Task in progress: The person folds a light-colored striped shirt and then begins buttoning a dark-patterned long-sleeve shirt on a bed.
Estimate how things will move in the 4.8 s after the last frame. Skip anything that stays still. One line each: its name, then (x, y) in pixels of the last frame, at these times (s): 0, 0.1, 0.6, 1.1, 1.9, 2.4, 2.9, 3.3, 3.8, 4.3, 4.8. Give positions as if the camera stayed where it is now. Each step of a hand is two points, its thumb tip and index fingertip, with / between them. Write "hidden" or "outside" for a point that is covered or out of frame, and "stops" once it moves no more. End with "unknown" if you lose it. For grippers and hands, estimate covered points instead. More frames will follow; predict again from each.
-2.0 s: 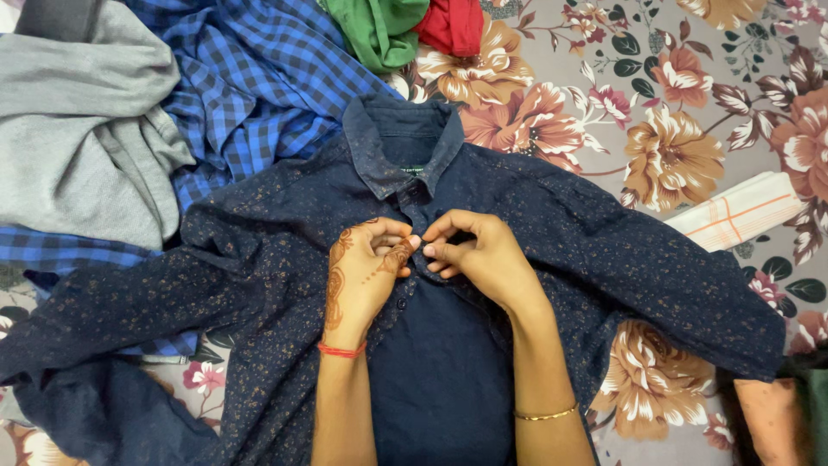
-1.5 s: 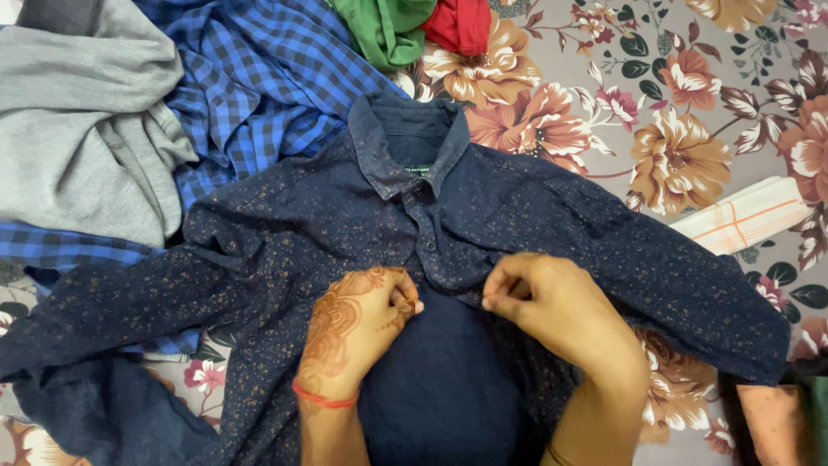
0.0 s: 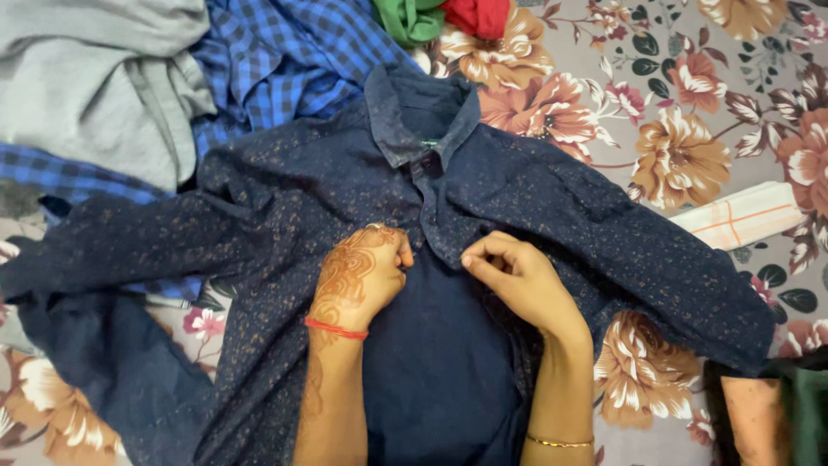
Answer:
navy speckled long-sleeve shirt: (427, 291) (428, 293) (430, 299) (423, 300) (421, 307) (422, 308) (421, 312) (417, 315) (416, 321) (411, 325) (409, 324)
left hand: (395, 271)/(401, 261) (398, 274)/(402, 263) (413, 296)/(416, 280) (415, 304)/(416, 285) (423, 297)/(413, 279) (421, 297)/(407, 275) (418, 298)/(409, 278) (412, 297)/(411, 277) (412, 304)/(406, 271) (415, 296)/(399, 273) (411, 291)/(398, 270)
right hand: (465, 265)/(465, 270) (466, 263)/(467, 269) (448, 290)/(450, 289) (443, 292)/(445, 286) (435, 291)/(437, 285) (445, 290)/(435, 288) (425, 301)/(429, 294) (423, 301)/(425, 290) (420, 309)/(422, 295) stops

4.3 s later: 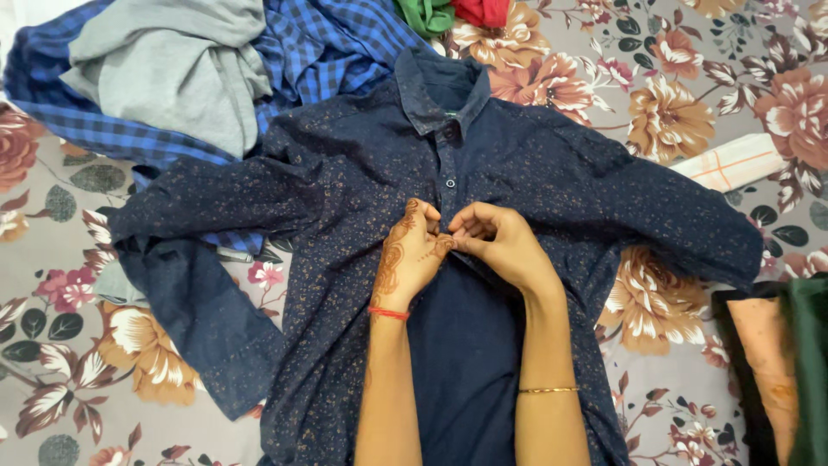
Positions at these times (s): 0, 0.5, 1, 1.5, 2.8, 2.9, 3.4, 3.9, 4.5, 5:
navy speckled long-sleeve shirt: (448, 261) (445, 261) (444, 261) (451, 275) stops
left hand: (449, 238)/(435, 218) (445, 235)/(433, 217) (440, 234)/(433, 218) (426, 289)/(425, 281) (457, 324)/(451, 313) (458, 324)/(452, 314) (455, 322)/(447, 312) (454, 324)/(451, 309) (451, 318)/(448, 306) (453, 324)/(421, 280)
right hand: (453, 243)/(454, 233) (453, 241)/(451, 233) (454, 237)/(454, 230) (526, 280)/(519, 270) (461, 319)/(464, 312) (461, 319)/(462, 311) (468, 307)/(460, 310) (462, 316)/(458, 314) (458, 320)/(458, 314) (456, 325)/(457, 315)

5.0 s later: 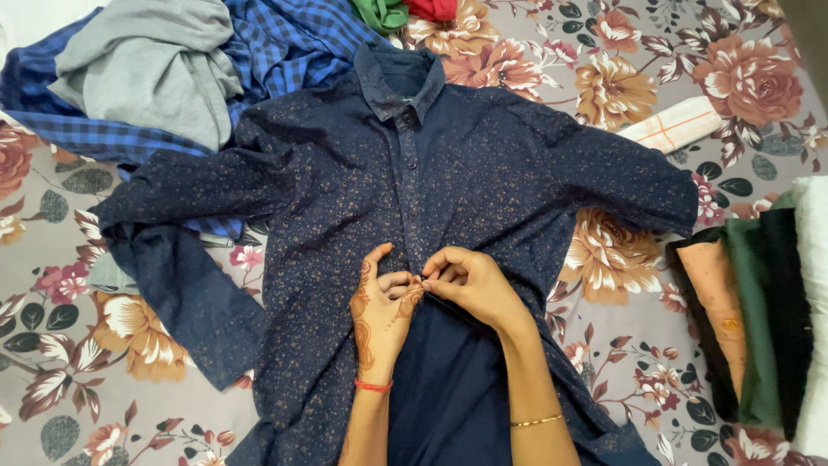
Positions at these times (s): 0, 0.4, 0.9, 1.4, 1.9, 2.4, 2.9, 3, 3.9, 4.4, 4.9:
navy speckled long-sleeve shirt: (415, 242) (414, 243) (414, 246) (417, 258) (416, 278) (422, 322) (418, 365) (420, 368) (422, 295) (415, 261) (412, 266)
left hand: (421, 283)/(389, 247) (419, 278)/(383, 257) (420, 279)/(390, 248) (428, 283)/(396, 255) (410, 295)/(398, 268) outside outside outside (301, 249)/(250, 233) (267, 183)/(252, 173) (353, 323)/(329, 287)
right hand: (425, 285)/(427, 276) (429, 283)/(426, 276) (428, 279)/(424, 272) (428, 278)/(427, 272) (428, 286)/(425, 274) (417, 453)/(415, 395) outside outside (543, 253)/(569, 251) (558, 172)/(568, 162) (571, 285)/(592, 256)

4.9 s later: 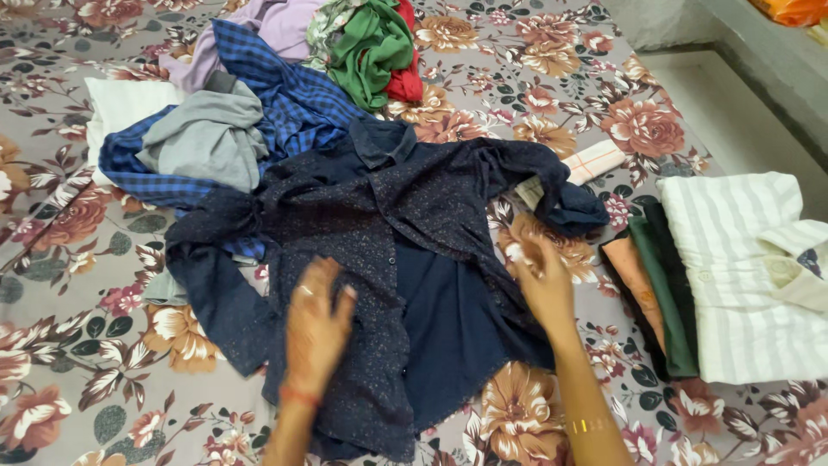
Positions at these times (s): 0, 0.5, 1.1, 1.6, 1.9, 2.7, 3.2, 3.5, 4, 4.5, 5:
navy speckled long-sleeve shirt: (392, 246) (399, 260) (408, 270) (402, 267) (392, 270) (396, 273) (392, 277) (395, 274) (393, 285) (400, 283) (395, 272)
left hand: (351, 290)/(333, 265) (525, 390)/(511, 346) (556, 402)/(550, 372) (373, 431)/(339, 400) (297, 407)/(266, 383) (255, 462)/(213, 457) (282, 449)/(226, 435) (255, 452)/(221, 441) outside (393, 296)/(389, 287) (396, 279)/(389, 275)
right hand: (516, 261)/(527, 238) (553, 337)/(557, 326) (511, 391)/(522, 373) (550, 367)/(555, 344) (535, 378)/(549, 352) (567, 378)/(577, 347) outside/(420, 447) outside/(416, 463) outside (424, 298)/(426, 288) (419, 279)/(422, 273)

